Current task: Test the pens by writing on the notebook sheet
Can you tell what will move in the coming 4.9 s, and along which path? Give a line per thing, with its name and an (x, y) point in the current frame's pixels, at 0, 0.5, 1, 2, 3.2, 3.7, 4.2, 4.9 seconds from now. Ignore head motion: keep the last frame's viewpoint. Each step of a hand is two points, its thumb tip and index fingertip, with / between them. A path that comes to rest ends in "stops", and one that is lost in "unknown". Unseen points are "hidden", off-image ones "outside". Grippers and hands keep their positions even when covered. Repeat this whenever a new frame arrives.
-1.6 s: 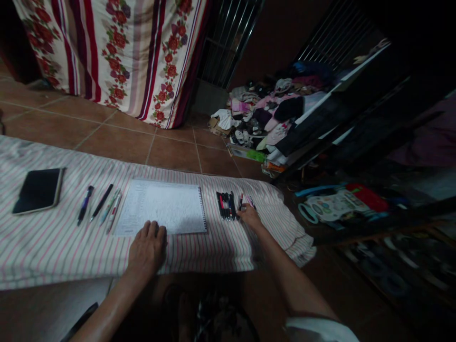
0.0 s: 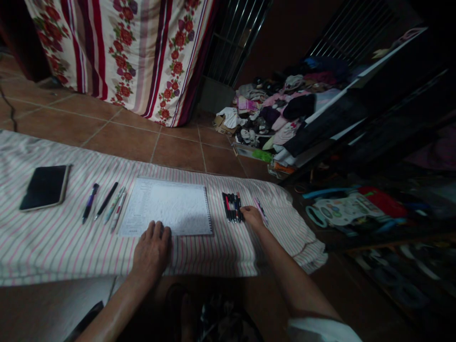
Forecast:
left hand: (164, 239)/(168, 230) (164, 240)/(167, 230) (163, 239)/(167, 230) (164, 239)/(168, 231) (164, 239)/(168, 232) (164, 239)/(168, 231) (162, 239)/(167, 230) (152, 237)/(157, 231)
right hand: (242, 208)/(241, 210) (242, 210)/(243, 209) (242, 210)/(244, 207) (241, 211)/(241, 214) (243, 210)/(242, 211) (243, 212)/(242, 208) (244, 206)/(244, 205) (155, 191)/(152, 189)

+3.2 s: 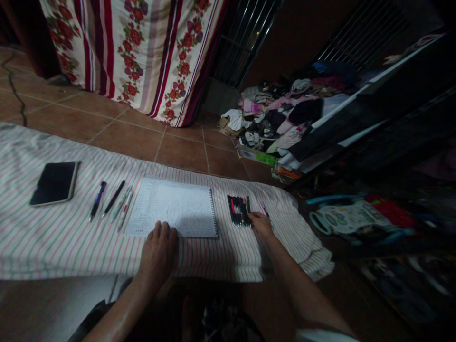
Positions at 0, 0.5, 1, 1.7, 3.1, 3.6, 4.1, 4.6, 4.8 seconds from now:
black pen: (114, 199) (114, 199) (114, 199) (114, 199) (147, 177) (139, 211) (154, 210) (170, 217) (171, 216)
small silver pen tip: hidden hidden hidden hidden (150, 199) (164, 204) (176, 209) hidden hidden
left hand: (170, 240)/(174, 233) (170, 240)/(174, 232) (169, 240)/(173, 231) (158, 237)/(163, 231) (134, 218)/(142, 214) (145, 212)/(144, 211) (160, 213)/(162, 219) (165, 224)/(170, 215) (164, 225)/(170, 215)
right hand: (249, 214)/(248, 215) (249, 216)/(247, 212) (249, 210)/(249, 208) (162, 191)/(159, 189) (145, 182)/(144, 186) (148, 214)/(154, 220) (177, 206)/(176, 206) (179, 212)/(177, 210) (178, 212)/(177, 217)

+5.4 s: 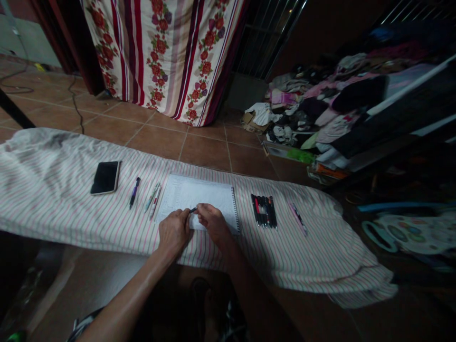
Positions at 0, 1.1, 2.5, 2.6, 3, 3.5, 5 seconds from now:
thin ink refill: hidden hidden (197, 208) (197, 208) (197, 209) (196, 208) (207, 204)
small silver pen tip: hidden (195, 208) (216, 199) (216, 199) (217, 201) hidden hidden
right hand: (198, 204)/(196, 208) (197, 205)/(196, 208) (217, 201)/(215, 201) (216, 202)/(215, 200) (218, 204)/(216, 200) (212, 204)/(210, 204) (222, 198)/(222, 199)

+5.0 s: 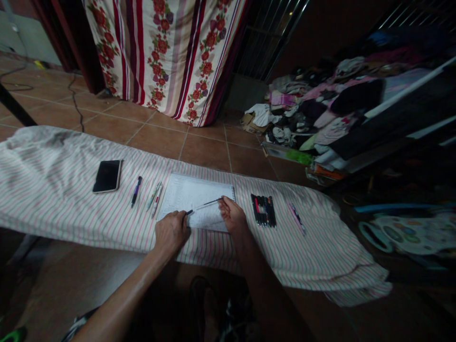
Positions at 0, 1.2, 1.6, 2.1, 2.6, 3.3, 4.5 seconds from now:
black pen: (188, 213) (191, 210) (189, 211) (200, 226) (216, 313) hidden (203, 254)
left hand: (185, 218)/(185, 217) (188, 215)/(189, 212) (187, 216)/(187, 212) (199, 231)/(202, 225) (219, 312)/(222, 288) unknown
right hand: (224, 198)/(223, 198) (220, 206)/(219, 204) (220, 206)/(218, 203) (206, 224)/(203, 224) (234, 341)/(226, 307) unknown

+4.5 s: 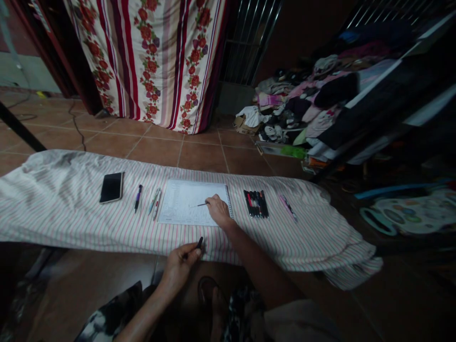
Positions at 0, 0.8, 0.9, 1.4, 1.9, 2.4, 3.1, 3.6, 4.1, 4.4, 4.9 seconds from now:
black pen: (199, 244) (197, 253) (197, 255) (196, 282) (198, 333) (200, 336) (207, 331) (200, 290) (196, 254) stops
thin ink refill: (204, 204) (209, 208) (213, 214) (266, 280) outside outside outside (205, 277) (199, 246) stops
left hand: (202, 250)/(205, 248) (202, 262)/(204, 264) (201, 265)/(204, 264) (200, 295)/(203, 277) outside/(206, 325) outside/(203, 327) outside/(213, 324) (202, 306)/(207, 289) (196, 264)/(201, 257) (196, 259)/(200, 254) (193, 260)/(198, 254)
right hand: (209, 204)/(205, 204) (211, 212)/(205, 210) (218, 221)/(211, 212) (270, 275)/(247, 261) unknown

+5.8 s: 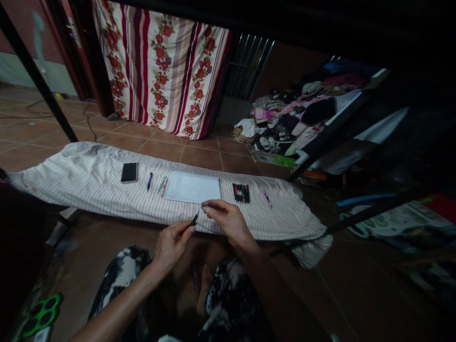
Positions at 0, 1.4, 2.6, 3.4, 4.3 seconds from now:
black pen: (193, 221) (196, 238) (201, 255) (197, 247) (201, 253)
small silver pen tip: (204, 207) (204, 234) hidden (206, 238) (209, 247)
left hand: (194, 228)/(197, 224) (196, 244)/(202, 238) (201, 263)/(206, 253) (199, 256)/(204, 238) (199, 261)/(204, 255)
right hand: (204, 210)/(203, 205) (205, 234)/(203, 227) (203, 240)/(224, 258) (209, 242)/(202, 226) (213, 251)/(209, 248)

